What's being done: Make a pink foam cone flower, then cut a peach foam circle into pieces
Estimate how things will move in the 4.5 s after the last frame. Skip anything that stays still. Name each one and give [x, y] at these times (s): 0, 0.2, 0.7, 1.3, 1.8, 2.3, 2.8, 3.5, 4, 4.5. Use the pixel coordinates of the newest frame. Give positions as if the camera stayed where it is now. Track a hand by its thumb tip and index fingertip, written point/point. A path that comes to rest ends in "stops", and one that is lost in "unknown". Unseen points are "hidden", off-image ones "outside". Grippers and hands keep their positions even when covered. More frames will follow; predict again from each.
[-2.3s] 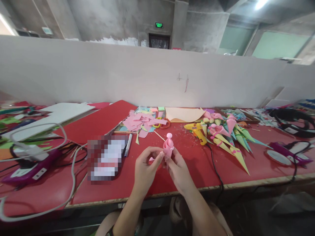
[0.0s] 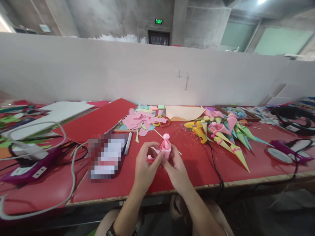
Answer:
pink foam cone flower: [166, 148] [165, 148] [168, 148] [182, 142] [173, 150] [171, 147] stops
small clear plastic bag with pink contents: [152, 155] [152, 155] [152, 155] [152, 155] [157, 155] [157, 154] [162, 159] [161, 159] [156, 154] [154, 153]
left hand: [161, 151]/[159, 148] [160, 151]/[157, 147] [149, 147]/[148, 138] [149, 151]/[144, 137] [152, 157]/[155, 148] [154, 158]/[158, 147] [161, 164]/[166, 150] [153, 151]/[160, 149] [155, 150]/[155, 145] [158, 150]/[163, 149]
right hand: [161, 155]/[163, 143] [162, 156]/[163, 144] [163, 156]/[165, 145] [179, 146]/[177, 146] [175, 152]/[176, 150] [167, 155]/[162, 154] [165, 157]/[158, 152] [164, 157]/[162, 156] [166, 152]/[167, 153] [172, 150]/[172, 147]

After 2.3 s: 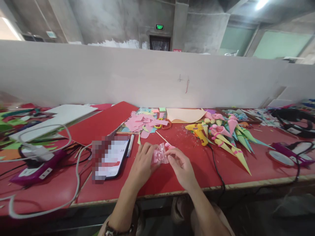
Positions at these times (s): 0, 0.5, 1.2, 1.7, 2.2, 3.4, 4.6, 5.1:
small clear plastic bag with pink contents: [160, 155] [165, 160] [164, 160] [159, 155] [149, 154] stops
left hand: [156, 159]/[160, 149] [163, 165]/[168, 152] [156, 152]/[162, 150] [157, 152]/[157, 147] [160, 152]/[165, 150] [162, 153]/[165, 152] stops
right hand: [169, 156]/[164, 155] [167, 158]/[161, 154] [166, 158]/[165, 158] [169, 153]/[170, 155] [174, 152]/[173, 149] [179, 148]/[177, 146] [179, 148]/[178, 152] [179, 148]/[177, 148]

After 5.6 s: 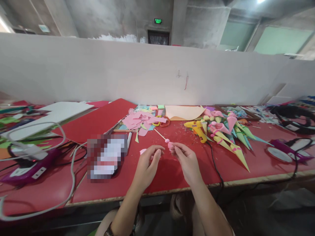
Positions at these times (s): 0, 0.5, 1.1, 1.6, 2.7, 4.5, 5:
pink foam cone flower: [171, 147] [171, 147] [171, 147] [172, 145] [155, 152] [162, 156] [160, 156]
left hand: [159, 151]/[164, 152] [164, 151]/[166, 153] [160, 150]/[163, 152] [163, 153]/[166, 154] [154, 147]/[157, 145] unknown
right hand: [175, 146]/[172, 145] [172, 149]/[169, 147] [174, 153]/[172, 154] [175, 151]/[171, 152] [167, 151]/[164, 150] [166, 152]/[163, 152] [167, 151]/[166, 152]

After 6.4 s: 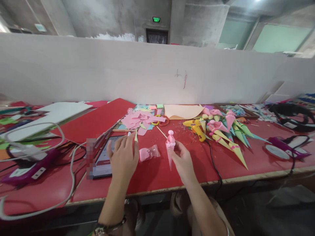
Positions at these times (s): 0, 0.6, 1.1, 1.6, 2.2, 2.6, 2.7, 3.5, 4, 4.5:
small clear plastic bag with pink contents: [149, 153] [150, 152] [153, 151] [157, 153] [158, 155] [158, 157] [158, 157] [161, 159] [159, 156] [158, 154]
left hand: [137, 144]/[137, 135] [149, 151]/[146, 141] [154, 155]/[154, 145] [154, 158]/[157, 145] [160, 164]/[159, 145] [165, 163]/[161, 146] [166, 164]/[162, 147] [168, 169]/[165, 147] [153, 146]/[154, 137] [152, 145]/[152, 135]
right hand: [168, 147]/[168, 141] [170, 150]/[170, 143] [171, 150]/[169, 143] [165, 153]/[161, 151] [164, 153]/[162, 147] [162, 155]/[160, 148] [163, 154]/[161, 149] [162, 161]/[155, 156] [158, 161]/[155, 158] [157, 158]/[156, 156]

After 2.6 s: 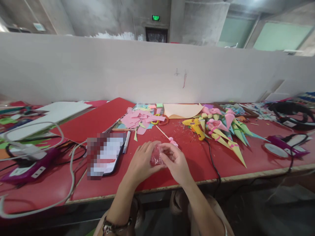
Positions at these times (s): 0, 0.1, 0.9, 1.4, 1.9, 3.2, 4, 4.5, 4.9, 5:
small clear plastic bag with pink contents: [157, 156] [157, 156] [160, 158] [157, 154] [157, 153] [154, 151] [147, 151] stops
left hand: [164, 162]/[160, 145] [165, 163]/[161, 146] [167, 167]/[164, 145] [152, 145]/[153, 136] [151, 144]/[151, 134] [150, 142]/[149, 136] [149, 146]/[144, 137] [164, 152]/[165, 147] [162, 150]/[162, 150] [161, 150]/[163, 150]
right hand: [161, 154]/[159, 147] [162, 153]/[160, 148] [161, 160]/[154, 155] [157, 160]/[154, 157] [156, 157]/[155, 155] [162, 153]/[160, 154] [170, 146]/[168, 147] [169, 147]/[167, 149] stops

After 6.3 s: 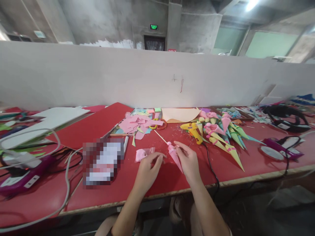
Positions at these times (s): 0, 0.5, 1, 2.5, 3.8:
pink foam cone flower: [174, 153] [173, 152] [154, 148] [159, 156] [159, 156]
left hand: [161, 156]/[167, 159] [163, 157]/[167, 160] [159, 152]/[159, 147] [159, 149]/[164, 162] [159, 149]/[163, 163]
right hand: [177, 147]/[174, 143] [175, 155]/[174, 153] [161, 160]/[157, 147] [163, 156]/[161, 155] [163, 155]/[162, 154]

